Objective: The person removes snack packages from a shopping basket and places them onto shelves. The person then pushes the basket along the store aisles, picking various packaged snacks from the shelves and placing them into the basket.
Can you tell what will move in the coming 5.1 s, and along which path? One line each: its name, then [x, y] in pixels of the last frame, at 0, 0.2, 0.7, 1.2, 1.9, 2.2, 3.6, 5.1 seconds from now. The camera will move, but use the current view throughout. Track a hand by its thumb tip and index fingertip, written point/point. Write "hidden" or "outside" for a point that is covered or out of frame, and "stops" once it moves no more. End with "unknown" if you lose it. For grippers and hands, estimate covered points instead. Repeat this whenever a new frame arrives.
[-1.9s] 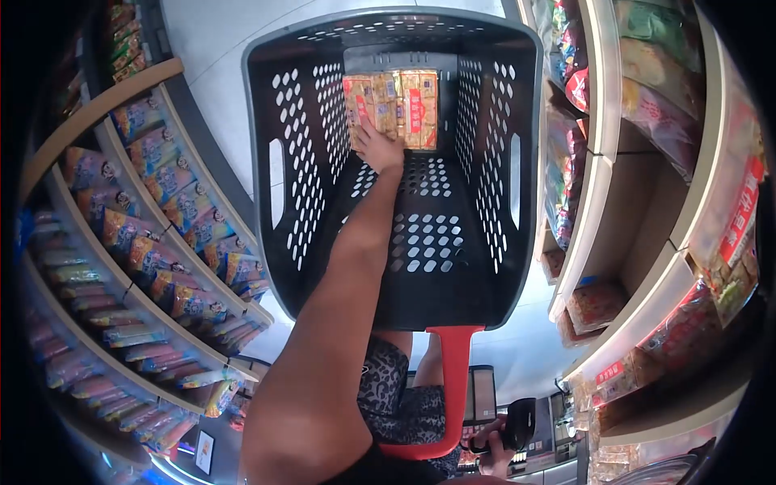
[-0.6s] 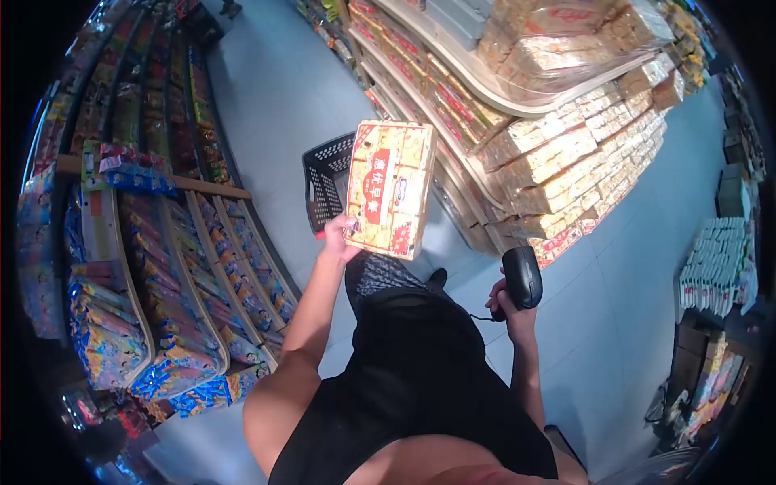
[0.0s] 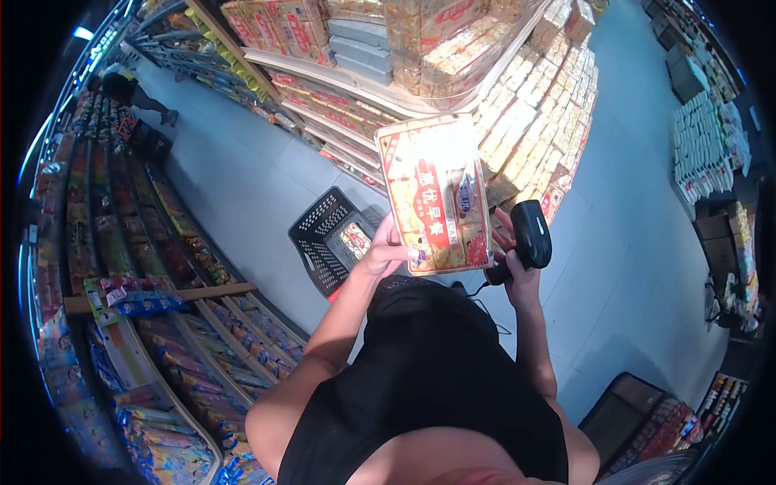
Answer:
black handheld barcode scanner: [530, 236] [513, 233] [528, 236] [551, 241] [528, 248] [523, 251] [447, 274] [467, 267]
yellow cracker pack with red label: [434, 196] [425, 190] [436, 192] [463, 247] [454, 194] [443, 186] [390, 188] [394, 217]
left hand: [417, 257]/[421, 200] [405, 252]/[408, 193] [444, 268]/[439, 210] [405, 223]/[413, 196] [398, 213]/[431, 204] [386, 207]/[418, 194] [366, 217]/[392, 208] [369, 247]/[365, 224]
right hand: [509, 251]/[515, 213] [489, 247]/[498, 212] [505, 246]/[512, 228] [526, 253]/[530, 242] [515, 271]/[502, 236] [509, 274]/[497, 233] [436, 305]/[441, 293] [457, 294]/[464, 282]

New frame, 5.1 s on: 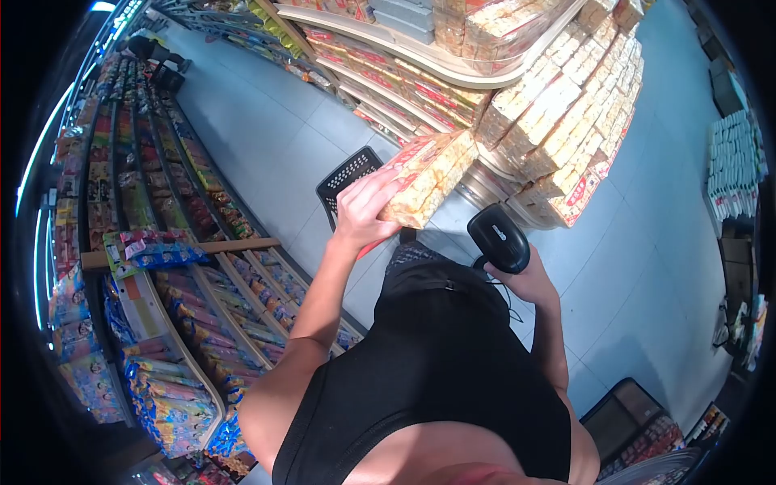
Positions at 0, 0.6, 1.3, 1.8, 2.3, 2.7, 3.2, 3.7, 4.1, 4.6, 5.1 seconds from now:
black handheld barcode scanner: [498, 239] [496, 234] [524, 241] [498, 240] [482, 228] [534, 225] [607, 209] [626, 223] [626, 222] [612, 225] [559, 225]
yellow cracker pack with red label: [427, 177] [418, 198] [422, 160] [424, 150] [448, 148] [504, 130] [573, 46] [574, 29] stops
left hand: [397, 206]/[396, 181] [406, 214]/[397, 176] [376, 176]/[413, 159] [379, 175]/[399, 165] [392, 163]/[408, 153] [471, 152]/[456, 120] [591, 79]/[570, 55] [590, 54]/[568, 29] [593, 71]/[577, 58] [595, 92]/[585, 58] [441, 209]/[440, 198]
right hand: [485, 266]/[493, 255] [485, 261]/[491, 251] [504, 278]/[497, 253] [483, 276]/[481, 244] [464, 256]/[469, 230] [506, 244]/[520, 218] [595, 229]/[597, 211] [617, 238]/[617, 228] [619, 239]/[619, 229] [605, 246]/[605, 236] [553, 249]/[555, 238]

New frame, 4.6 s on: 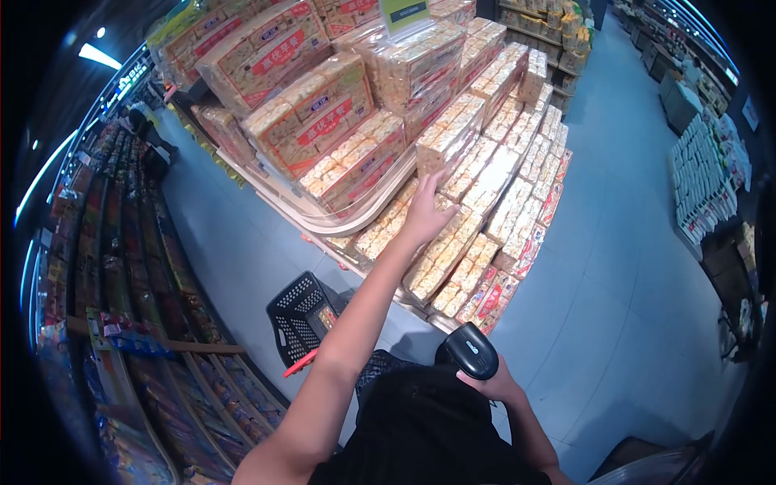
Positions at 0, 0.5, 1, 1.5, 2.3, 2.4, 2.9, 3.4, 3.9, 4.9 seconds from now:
black handheld barcode scanner: [469, 352] [409, 358] [319, 327] [349, 326] [366, 331] [365, 332] [355, 339] [344, 361] [376, 383] [327, 360]
yellow cracker pack with red label: [327, 318] [327, 318] [327, 318] [327, 318] [336, 320] [337, 319] [314, 321] [263, 311] [295, 347] [283, 325]
left hand: [457, 207]/[442, 173] [330, 339]/[328, 331] [293, 336]/[292, 334] [323, 333]/[319, 337] [340, 326]/[334, 335] [341, 324]/[337, 332] [317, 326]/[319, 328] [265, 325]/[264, 316] [279, 374]/[300, 353] [260, 346]/[277, 324]
right hand: [456, 375]/[463, 363] [401, 380]/[407, 370] [316, 348]/[317, 344] [343, 343]/[347, 336] [358, 344]/[363, 342] [358, 344]/[363, 343] [347, 354]/[351, 350] [337, 378]/[344, 377] [358, 402]/[362, 378] [312, 378]/[318, 341]

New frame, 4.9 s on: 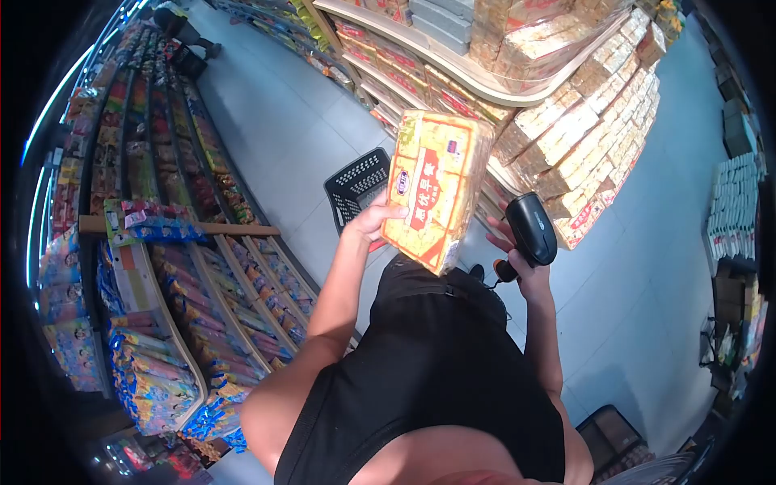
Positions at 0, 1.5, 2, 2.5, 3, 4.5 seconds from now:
black handheld barcode scanner: [530, 229] [563, 223] [532, 228] [499, 227] [509, 239] [609, 234]
yellow cracker pack with red label: [434, 188] [478, 213] [451, 185] [402, 184] [394, 174] [575, 97]
left hand: [405, 210]/[422, 186] [411, 205]/[430, 184] [432, 210]/[419, 174] [351, 178]/[372, 172] [396, 157]/[430, 157] [572, 125]/[541, 90]
right hand: [508, 251]/[515, 207] [544, 230]/[552, 210] [510, 238]/[523, 212] [477, 253]/[473, 223] [491, 267]/[488, 242] [601, 257]/[600, 248]

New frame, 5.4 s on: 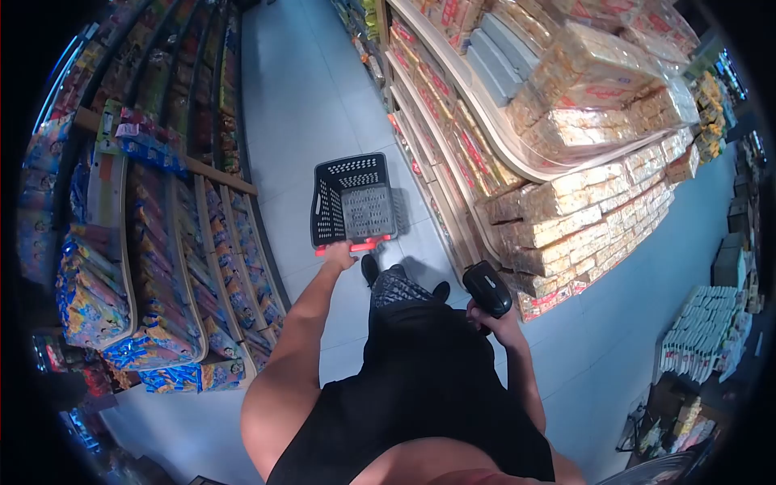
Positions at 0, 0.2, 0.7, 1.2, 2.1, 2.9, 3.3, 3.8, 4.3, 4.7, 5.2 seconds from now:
black shopping basket with red handle: [354, 201] [348, 193] [330, 155] [326, 118] [302, 55] [293, 16] [284, 8] outside stops
black handheld barcode scanner: [487, 290] [443, 262] [361, 198] [371, 109] [305, 12] outside outside outside outside outside outside
left hand: [358, 260]/[350, 248] [351, 249]/[347, 246] [347, 198]/[347, 197] [334, 169]/[334, 171] [314, 71]/[315, 73] [294, 26]/[294, 30] [288, 16]/[288, 19] [288, 5]/[288, 8] outside/[288, 2] stops
right hand: [471, 311]/[471, 304] [430, 284]/[430, 275] [350, 219]/[351, 209] [361, 121]/[364, 120] [296, 20]/[299, 17] outside outside outside outside outside outside

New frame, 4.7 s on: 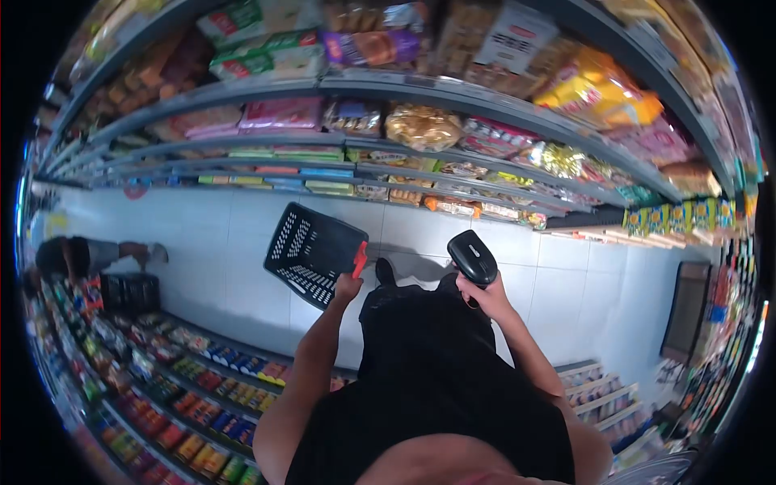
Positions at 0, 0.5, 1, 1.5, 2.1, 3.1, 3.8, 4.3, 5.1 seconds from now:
black shopping basket with red handle: [315, 252] [353, 263] [397, 276] [380, 274] [335, 264] [424, 303] stops
black handheld barcode scanner: [472, 258] [561, 282] [599, 287] [598, 276] [541, 242] [543, 235] [572, 249] stops
clear pack of biscuit sticks with white label: [506, 46] [506, 46] [506, 46] [506, 46] [506, 46] [506, 46] [504, 50] [496, 48] [500, 166]
left hand: [359, 279]/[354, 279] [382, 274]/[374, 277] [420, 284]/[407, 286] [417, 275]/[401, 274] [384, 274]/[364, 270] [503, 57]/[474, 6] [502, 46]/[466, 4] [487, 46]/[462, 13] [475, 140]/[455, 115]
right hand: [457, 281]/[460, 278] [547, 298]/[548, 298] [590, 302]/[590, 302] [587, 292]/[586, 284] [531, 263]/[525, 245] [531, 259]/[526, 240] [560, 269]/[555, 249] stops

